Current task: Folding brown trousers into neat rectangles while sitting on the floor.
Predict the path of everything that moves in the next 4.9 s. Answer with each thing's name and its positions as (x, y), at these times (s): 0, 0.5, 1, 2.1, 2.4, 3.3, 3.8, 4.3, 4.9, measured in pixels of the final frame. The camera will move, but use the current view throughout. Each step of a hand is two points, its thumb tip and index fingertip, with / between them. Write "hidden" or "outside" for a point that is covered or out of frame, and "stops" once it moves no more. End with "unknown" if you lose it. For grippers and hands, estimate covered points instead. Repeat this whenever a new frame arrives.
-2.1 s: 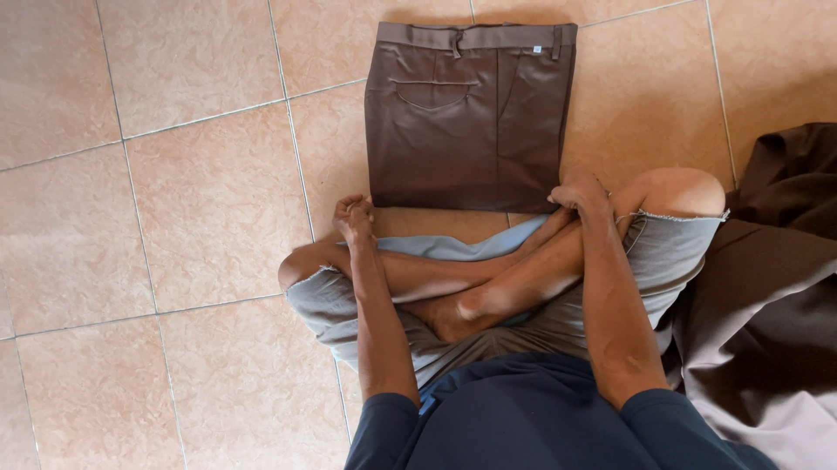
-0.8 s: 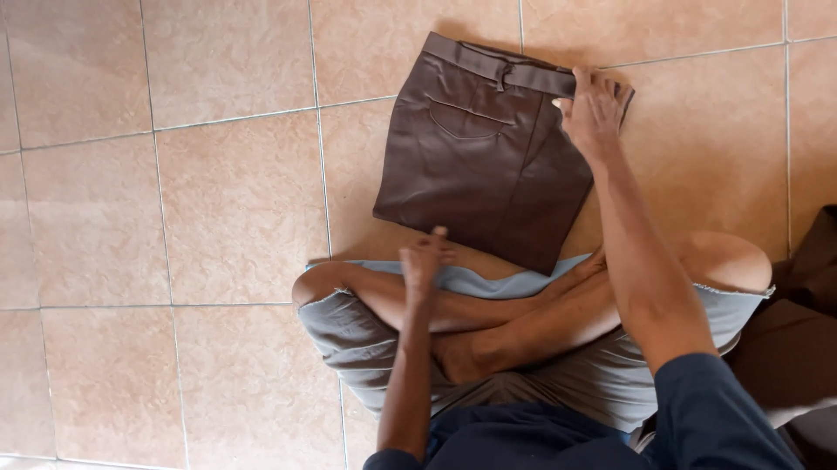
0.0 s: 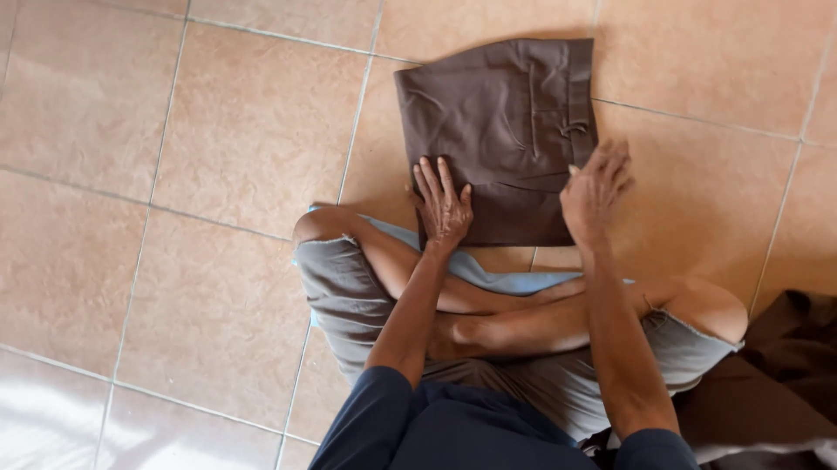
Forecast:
folded brown trousers: (500, 141) (499, 148) (506, 152) (509, 163) (511, 163) (200, 123) (49, 270) (168, 329) (175, 306)
left hand: (468, 185)/(441, 160) (470, 191)/(442, 164) (447, 191)/(424, 171) (439, 179)/(411, 173) (427, 178)/(413, 165) (97, 200)/(71, 191) outside (154, 408)/(148, 416) (184, 376)/(167, 388)
right hand: (570, 177)/(601, 147) (564, 188)/(597, 172) (600, 192)/(618, 189) (575, 168)/(606, 157) (582, 166)/(584, 144) (235, 70)/(210, 52) outside (197, 284)/(169, 264) (236, 260)/(199, 245)

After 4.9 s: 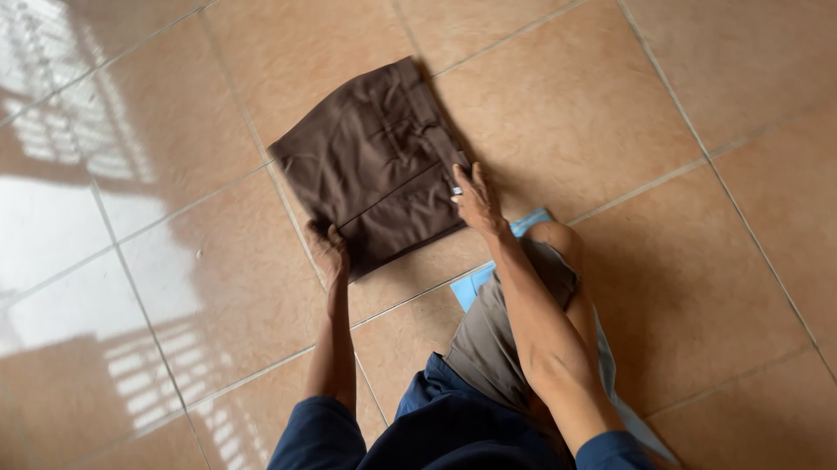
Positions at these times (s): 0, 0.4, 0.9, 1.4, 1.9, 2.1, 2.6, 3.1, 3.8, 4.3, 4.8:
folded brown trousers: (375, 170) (452, 251) stops
loose brown trousers: hidden hidden hidden hidden outside outside outside outside (677, 419) (713, 445) (743, 442)
left hand: (334, 225)/(315, 218) (417, 179)/(381, 158) outside outside outside outside (748, 408)/(737, 408) outside (616, 427)/(659, 386) (758, 385)/(762, 382) outside
right hand: (459, 200)/(455, 163) (565, 201)/(595, 173) outside outside outside outside outside outside outside outside outside

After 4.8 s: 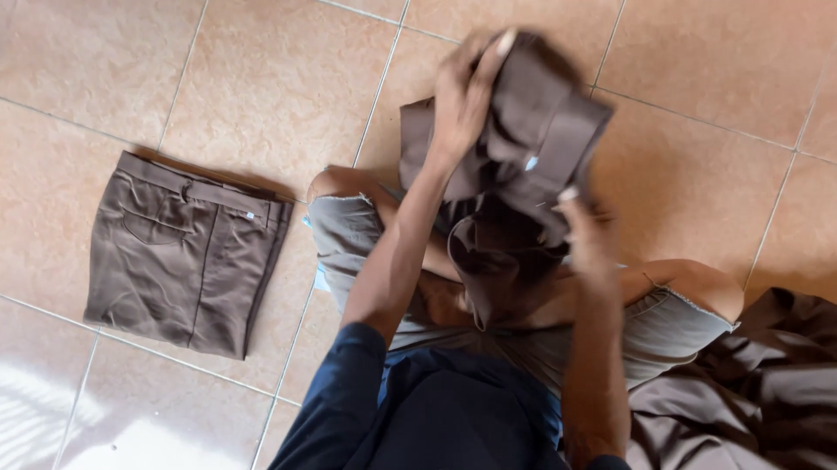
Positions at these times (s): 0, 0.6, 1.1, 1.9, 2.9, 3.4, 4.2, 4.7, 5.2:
loose brown trousers: (504, 170) (523, 155) (503, 145) (503, 176) (497, 181) (497, 161) (512, 147) (533, 158) (514, 158)
left hand: (504, 50)/(508, 59) (500, 233)/(505, 208) (505, 183)/(509, 163) (506, 227)/(502, 176) (461, 107)/(462, 128) (489, 100)/(486, 87) (469, 123)/(473, 123) (519, 117)/(510, 89) (529, 186)/(528, 182)
right hand: (569, 195)/(562, 200) (532, 232)/(551, 208) (592, 177)/(620, 180) (579, 209)/(608, 187) (540, 243)/(563, 211) (566, 246)/(561, 241) (558, 183)/(561, 188) (624, 182)/(622, 166) (559, 242)/(609, 218)

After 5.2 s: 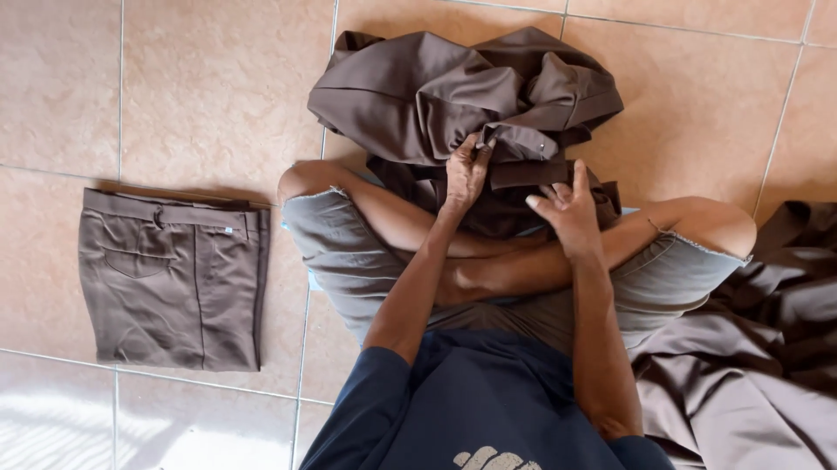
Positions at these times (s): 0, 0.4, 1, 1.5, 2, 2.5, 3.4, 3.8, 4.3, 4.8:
loose brown trousers: (471, 117) (477, 123) (480, 128) (458, 133) (448, 129) (448, 121) (521, 89) (551, 92) (543, 95) (517, 95)
left hand: (492, 145)/(490, 141) (483, 116)/(484, 115) (530, 142)/(537, 124) (506, 180)/(527, 165) (522, 183)/(521, 158) (558, 112)/(542, 106) (349, 72)/(347, 66) (359, 131)/(362, 134) (347, 134)/(348, 136) (339, 121)/(341, 133)
right hand: (530, 198)/(578, 163) (498, 209)/(534, 183) (580, 177)/(576, 166) (557, 188)/(552, 175) (548, 172)/(548, 159) (411, 181)/(412, 143) (548, 164)/(556, 163) (596, 141)/(608, 136) (612, 92)/(603, 77) (492, 173)/(494, 150)

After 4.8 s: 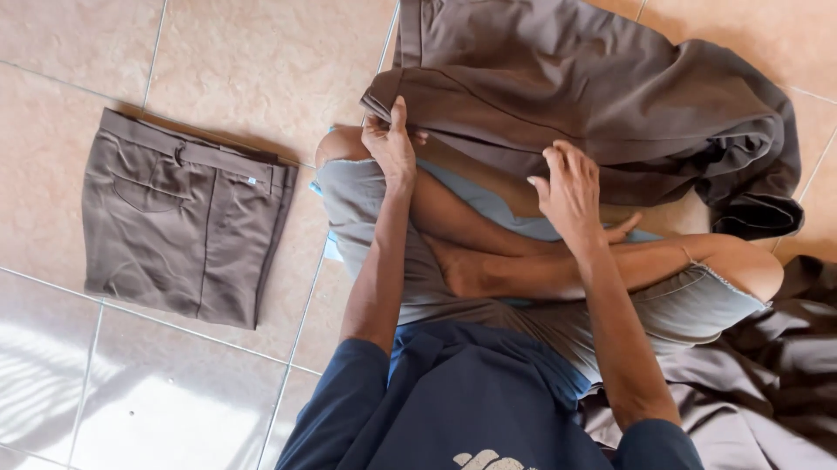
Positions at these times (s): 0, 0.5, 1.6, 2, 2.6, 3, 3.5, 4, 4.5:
loose brown trousers: (588, 107) (592, 116) (609, 117) (629, 118) (611, 105) (605, 105) (602, 129) (603, 130) (610, 122)
left hand: (397, 98)/(395, 110) (396, 99)/(394, 111) (397, 111)/(394, 120) (404, 115)/(404, 117) (405, 107)/(399, 108) (400, 104)/(396, 109) stops
right hand: (537, 181)/(546, 159) (570, 179)/(580, 164) (739, 121)/(722, 123) outside (661, 108)/(665, 97) (632, 52)/(629, 37) (629, 174)/(623, 171) (628, 198)/(618, 191) (660, 185)/(660, 187)

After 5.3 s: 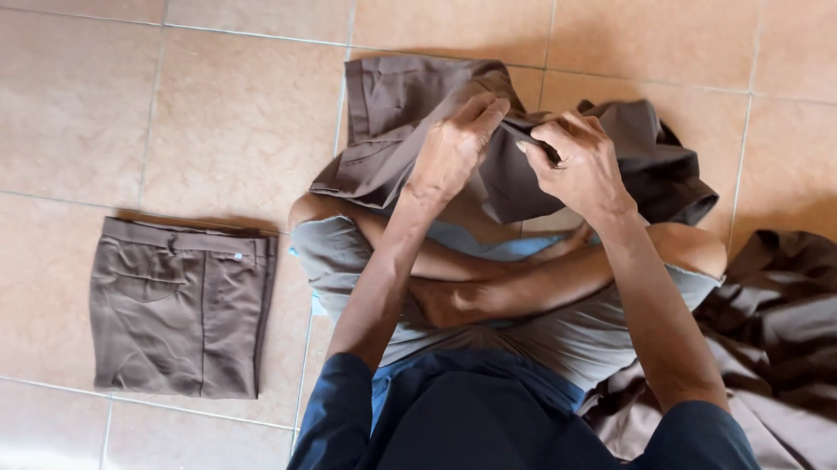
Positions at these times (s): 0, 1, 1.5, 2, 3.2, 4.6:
loose brown trousers: (513, 146) (492, 101) (461, 121) (448, 132) (418, 132) (428, 137)
left hand: (491, 120)/(505, 105) (362, 25)/outside (292, 180)/(301, 173) (392, 181)/(388, 151) (376, 158)/(361, 132) (521, 220)/(515, 175)
right hand: (531, 139)/(538, 139) (664, 120)/(677, 102) (539, 194)/(535, 190) (508, 205)/(506, 204) (579, 157)/(591, 156) (541, 176)/(540, 173)

